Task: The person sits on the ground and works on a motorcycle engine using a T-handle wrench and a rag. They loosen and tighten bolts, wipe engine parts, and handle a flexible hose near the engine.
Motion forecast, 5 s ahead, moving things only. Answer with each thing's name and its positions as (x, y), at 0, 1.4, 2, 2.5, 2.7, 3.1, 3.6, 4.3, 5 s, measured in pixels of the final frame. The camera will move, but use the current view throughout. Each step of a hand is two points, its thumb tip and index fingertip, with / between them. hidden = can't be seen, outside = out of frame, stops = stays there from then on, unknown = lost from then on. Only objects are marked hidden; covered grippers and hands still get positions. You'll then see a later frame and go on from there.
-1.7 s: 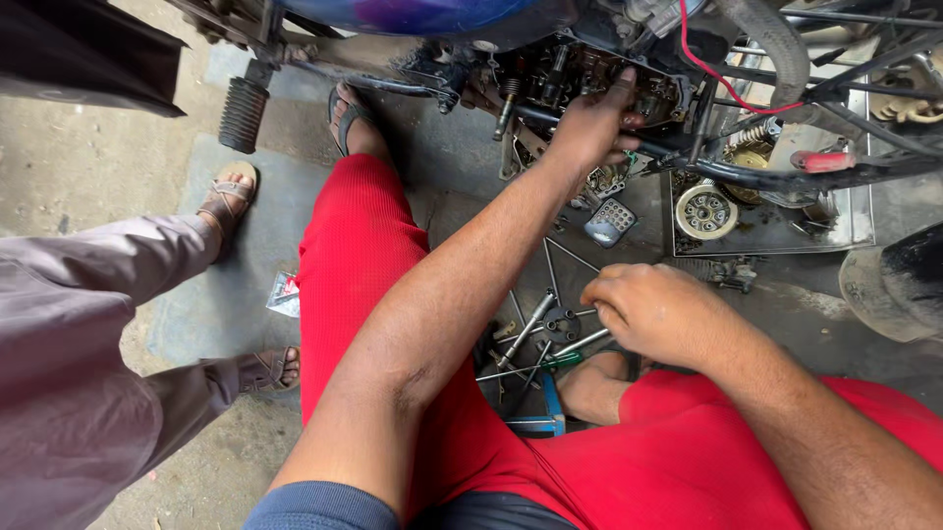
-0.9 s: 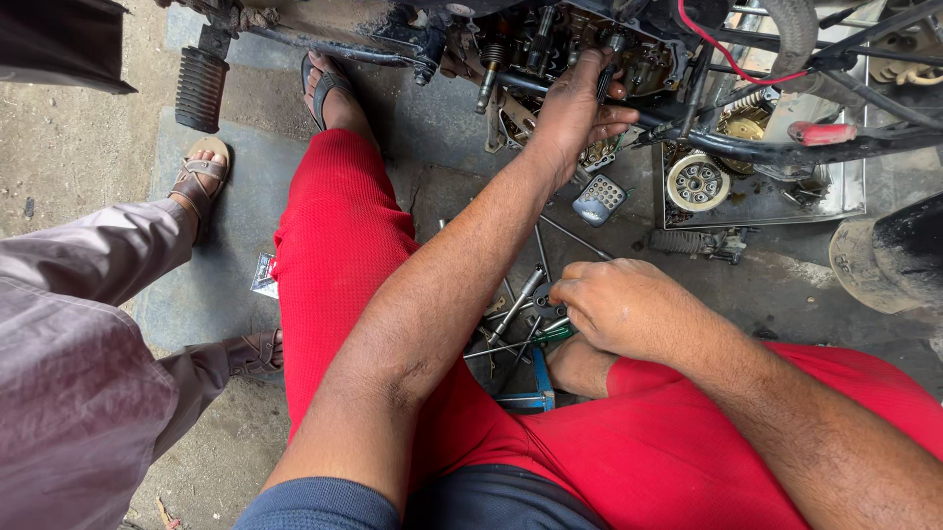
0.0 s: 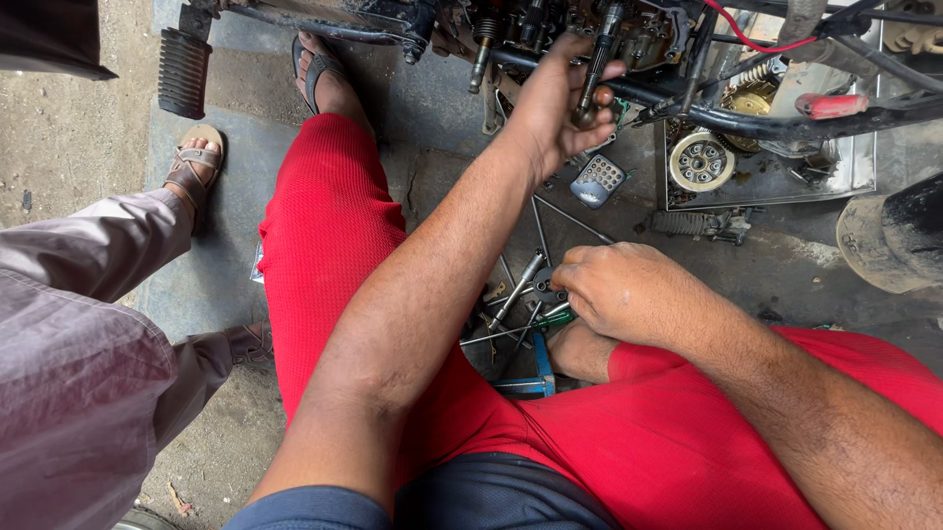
left hand: (580, 41)/(623, 71) outside/(612, 13) (584, 26)/(598, 45) (601, 14)/(611, 31) (598, 17)/(608, 33) (591, 13)/(590, 51) (592, 21)/(598, 41) (578, 207)/(580, 253) (550, 268)/(540, 227)
right hand: (574, 295)/(563, 285) (573, 291)/(562, 284) (569, 291)/(561, 287) (569, 292)/(563, 288) (569, 294)/(563, 289) (570, 293)/(565, 292) (577, 293)/(568, 294) (590, 265)/(588, 238) (686, 202)/(694, 205)

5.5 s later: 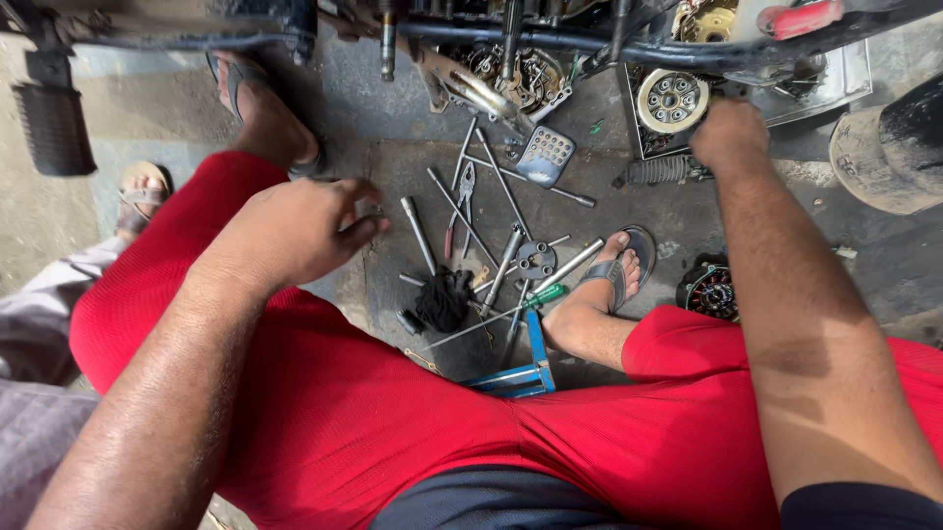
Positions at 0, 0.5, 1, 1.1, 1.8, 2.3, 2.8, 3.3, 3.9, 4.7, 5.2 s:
dark grey rag: (442, 299) (427, 307) (370, 236) (321, 219) (339, 200) (367, 167) (387, 160) (388, 161) (391, 164) (335, 173) (331, 204)
left hand: (379, 228)/(372, 207) (417, 247)/(405, 214) (382, 259)/(358, 187) (346, 229)/(313, 145) (361, 187)/(359, 153) (379, 172)/(381, 134) (398, 171)/(394, 136) (395, 171)/(394, 131) (393, 168)/(392, 127) (348, 161)/(345, 129) (339, 183)/(336, 155)
right hand: (702, 134)/(709, 110) (459, 308)/(433, 269) (412, 183)/(391, 188) (398, 155)/(361, 160) outside outside outside outside (551, 3)/(506, 2) (469, 184)/(443, 197) (714, 139)/(666, 133)

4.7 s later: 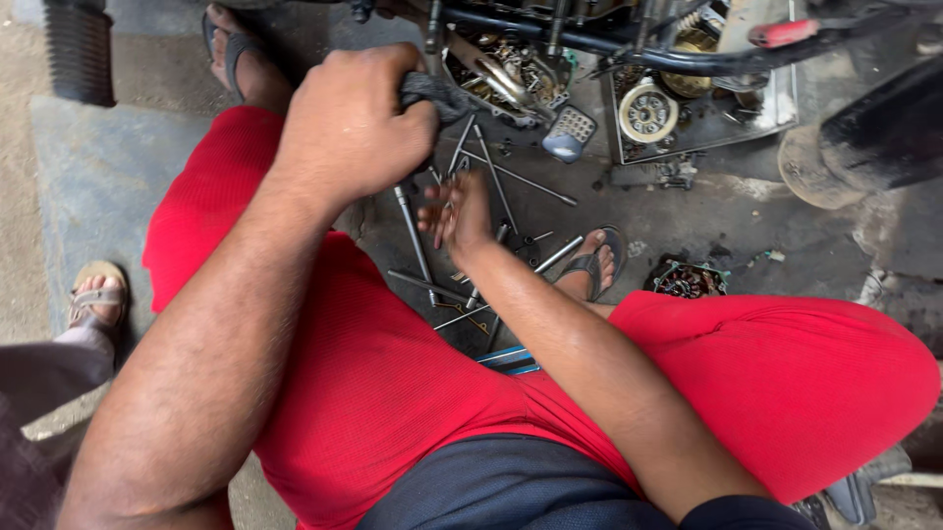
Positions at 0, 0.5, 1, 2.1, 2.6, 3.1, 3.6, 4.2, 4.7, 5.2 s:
dark grey rag: (435, 97) (410, 127) (429, 148) hidden (414, 100) (530, 82) (535, 72) (540, 60) (543, 63) (533, 84)
left hand: (418, 104)/(413, 77) (406, 125)/(398, 102) (451, 161)/(405, 135) unknown
right hand: (478, 164)/(450, 177) (686, 139)/(646, 132) (419, 175)/(384, 196) (448, 281)/(449, 279) (436, 156)/(422, 150) outside outside outside (613, 1)/outside (585, 12)/outside

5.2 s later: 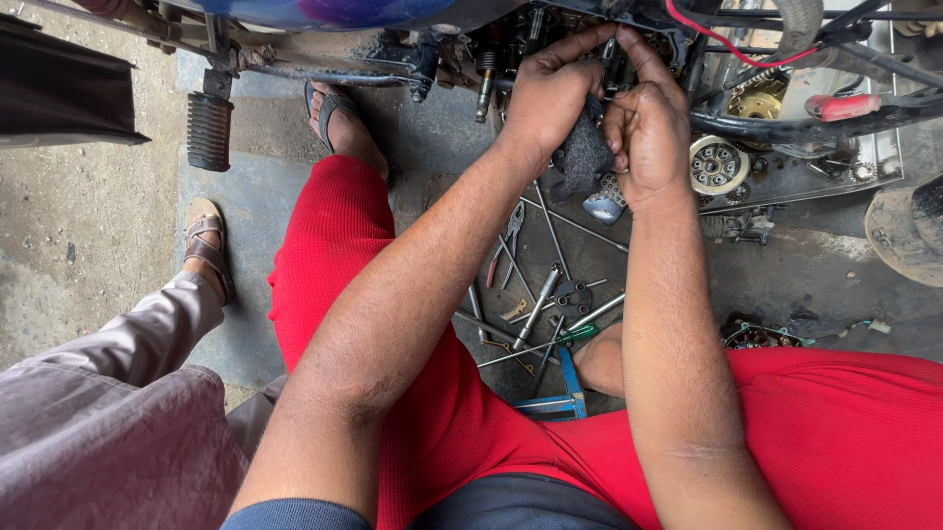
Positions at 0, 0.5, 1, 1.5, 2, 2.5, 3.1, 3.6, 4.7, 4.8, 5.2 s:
dark grey rag: (582, 152) (580, 146) (584, 144) (588, 147) (590, 145) (594, 144) (589, 148) (587, 160) (253, 274) (252, 294) (214, 318)
left hand: (595, 78)/(613, 29) (591, 75)/(614, 28) (590, 75)/(613, 30) (589, 72)/(607, 31) (595, 74)/(615, 35) (598, 68)/(612, 41) (598, 67)/(600, 80) (599, 68)/(598, 90) (248, 264)/(267, 239) (231, 301)/(246, 285) (204, 325)/(206, 326)
right hand: (631, 93)/(623, 34) (628, 99)/(624, 33) (633, 100)/(626, 30) (633, 104)/(628, 32) (632, 101)/(624, 32) (627, 103)/(622, 38) (624, 87)/(624, 42) (628, 64)/(620, 62) (712, 224)/(694, 216) (734, 147)/(730, 141) (729, 44)/(739, 42)

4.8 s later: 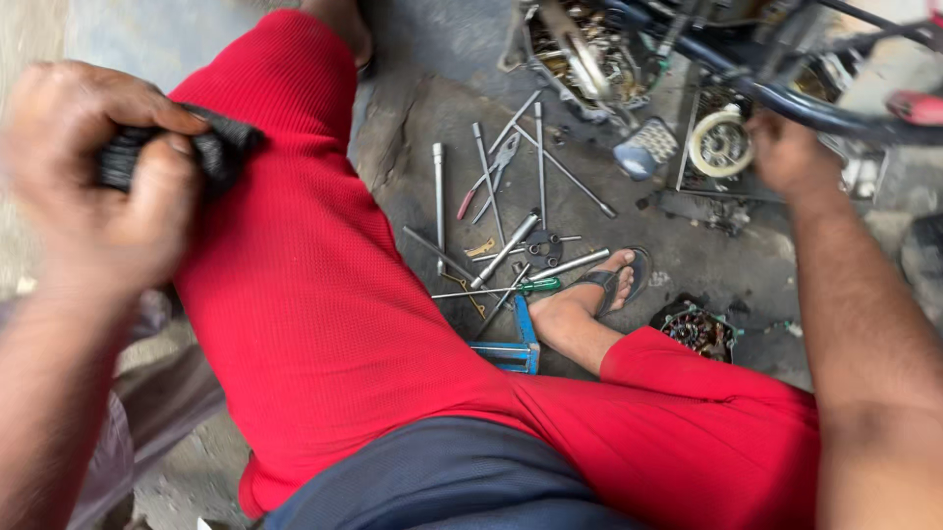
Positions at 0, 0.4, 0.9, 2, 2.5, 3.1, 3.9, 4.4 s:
dark grey rag: (184, 152) (117, 174) (124, 157) (490, 126) (518, 84) (548, 38) (390, 234) hidden
metal coil spring: outside outside outside outside outside outside (411, 187) (425, 144)
left hand: (150, 153)/(176, 135) (101, 180)/(103, 182) (102, 151)/(104, 152) (503, 25)/(474, 13) outside outside (415, 165)/(430, 189) (434, 156)/(423, 166)
right hand: (754, 128)/(750, 121) (792, 9)/(799, 11) outside (666, 208)/(669, 192) (565, 353)/(569, 326) (565, 307)/(562, 280) (577, 75)/(558, 72) outside

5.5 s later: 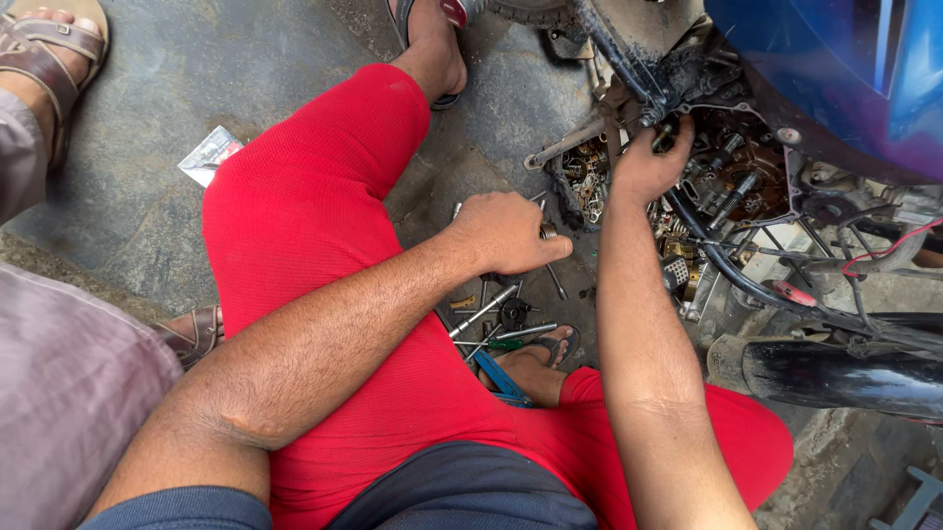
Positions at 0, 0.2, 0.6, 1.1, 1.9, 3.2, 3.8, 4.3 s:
dark grey rag: hidden hidden hidden hidden hidden (463, 284) (506, 255) (548, 241)
small oily metal sleeve: (663, 140) (662, 144) (625, 208) hidden hidden hidden hidden hidden
left hand: (566, 249)/(520, 236) (567, 250)/(522, 234) (564, 251)/(518, 239) (562, 244)/(512, 236) (518, 264)/(481, 240) (497, 276)/(471, 259) (527, 253)/(523, 236) (537, 226)/(506, 223)
right hand: (655, 122)/(695, 105) (658, 120)/(677, 108) (650, 185)/(642, 179) (688, 111)/(660, 114) (509, 237)/(492, 225) (678, 299)/(677, 299) (510, 252)/(495, 247) (581, 219)/(551, 211)

